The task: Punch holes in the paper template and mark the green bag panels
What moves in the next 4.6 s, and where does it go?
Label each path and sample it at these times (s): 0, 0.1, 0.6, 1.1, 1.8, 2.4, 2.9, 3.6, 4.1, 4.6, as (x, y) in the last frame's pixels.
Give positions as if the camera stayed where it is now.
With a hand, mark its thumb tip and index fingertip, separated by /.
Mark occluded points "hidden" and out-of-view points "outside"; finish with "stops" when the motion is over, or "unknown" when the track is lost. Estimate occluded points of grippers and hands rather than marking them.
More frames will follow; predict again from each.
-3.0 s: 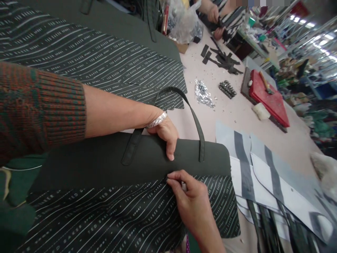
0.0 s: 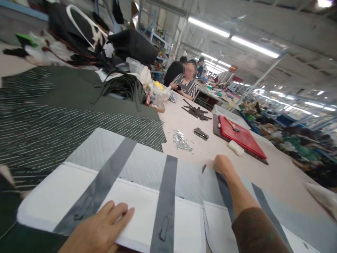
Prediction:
green striped bag panel with white backing: (124, 193) (128, 196) (123, 198) (121, 198) (119, 197) (119, 197) (119, 199) (122, 194) (120, 191) (119, 192)
white-handled hand tool: hidden hidden (166, 215) (165, 207) (166, 219) (162, 213) (164, 217) (156, 207) (159, 196) (153, 196)
left hand: (105, 238)/(134, 216) (105, 245)/(134, 221) outside/(133, 230) (116, 252)/(132, 231) outside/(137, 211) outside/(138, 211) unknown
right hand: (210, 160)/(212, 160) (206, 159)/(207, 161) (140, 195)/(142, 200) (141, 196)/(140, 199) (141, 195)/(141, 199) (141, 194)/(139, 198) (145, 193)/(144, 195) (186, 180)/(179, 188) (183, 176)/(180, 184) (180, 173)/(173, 180)

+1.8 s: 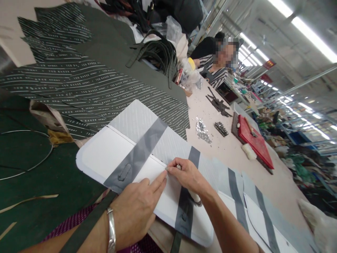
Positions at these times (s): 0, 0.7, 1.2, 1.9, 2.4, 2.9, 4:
white-handled hand tool: (193, 195) (191, 189) (190, 192) (193, 184) (184, 174) (181, 173) (176, 160)
right hand: (170, 169)/(169, 173) (171, 169)/(168, 171) (174, 168)/(171, 169) (227, 171)/(218, 175) (211, 165)/(207, 170) (210, 162)/(205, 166) (176, 142)/(169, 152)

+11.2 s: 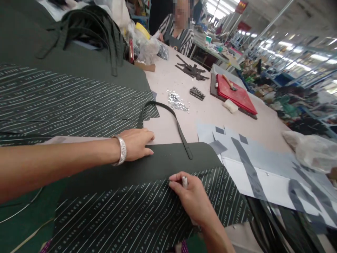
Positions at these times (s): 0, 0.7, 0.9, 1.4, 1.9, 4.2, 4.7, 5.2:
green striped bag panel with white backing: (147, 193) (140, 192) (139, 192) (140, 192) (140, 192) hidden hidden hidden
white-handled hand tool: (185, 183) (183, 183) (181, 184) (179, 182) (180, 178) (203, 120) (206, 121) (188, 133)
left hand: (151, 151)/(150, 142) (165, 162)/(161, 160) (164, 167)/(167, 171) (166, 164)/(168, 170) (168, 164)/(168, 168) unknown
right hand: (172, 183)/(169, 184) (171, 180)/(168, 183) (171, 181)/(167, 184) (173, 181)/(168, 183) (169, 177)/(174, 180) (199, 120)/(200, 120) (184, 113)/(186, 112) (171, 116)/(173, 121)

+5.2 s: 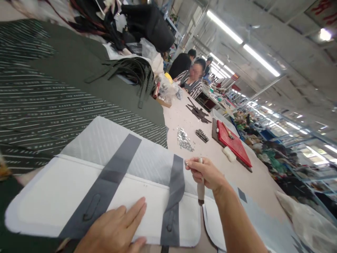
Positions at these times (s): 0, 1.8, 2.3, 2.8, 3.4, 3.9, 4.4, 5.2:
white-handled hand tool: (201, 186) (174, 186) (170, 186) (163, 183) (158, 177) (165, 189) (166, 191) (157, 177)
right hand: (186, 162)/(185, 166) (151, 184)/(150, 182) (150, 185)/(150, 187) (151, 184)/(148, 185) (152, 182)/(149, 184) (151, 182)/(147, 178) (150, 182)/(150, 186) (150, 181)/(147, 183)

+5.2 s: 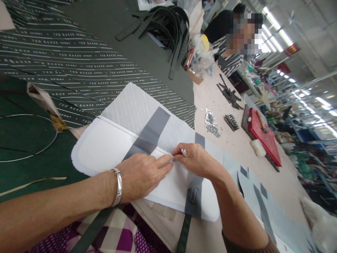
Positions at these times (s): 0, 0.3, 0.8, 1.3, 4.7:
green striped bag panel with white backing: (150, 151) (151, 150) (150, 150) (146, 150) outside
white-handled hand tool: (186, 155) (199, 167) (191, 164) (190, 163) outside
left hand: (161, 175)/(171, 167) (161, 175)/(173, 166) (159, 174)/(173, 165) (159, 174)/(173, 165) (175, 194)/(196, 180)
right hand: (179, 157)/(175, 158) (233, 146)/(224, 150) (221, 152)/(216, 158) (223, 151)/(216, 156) outside

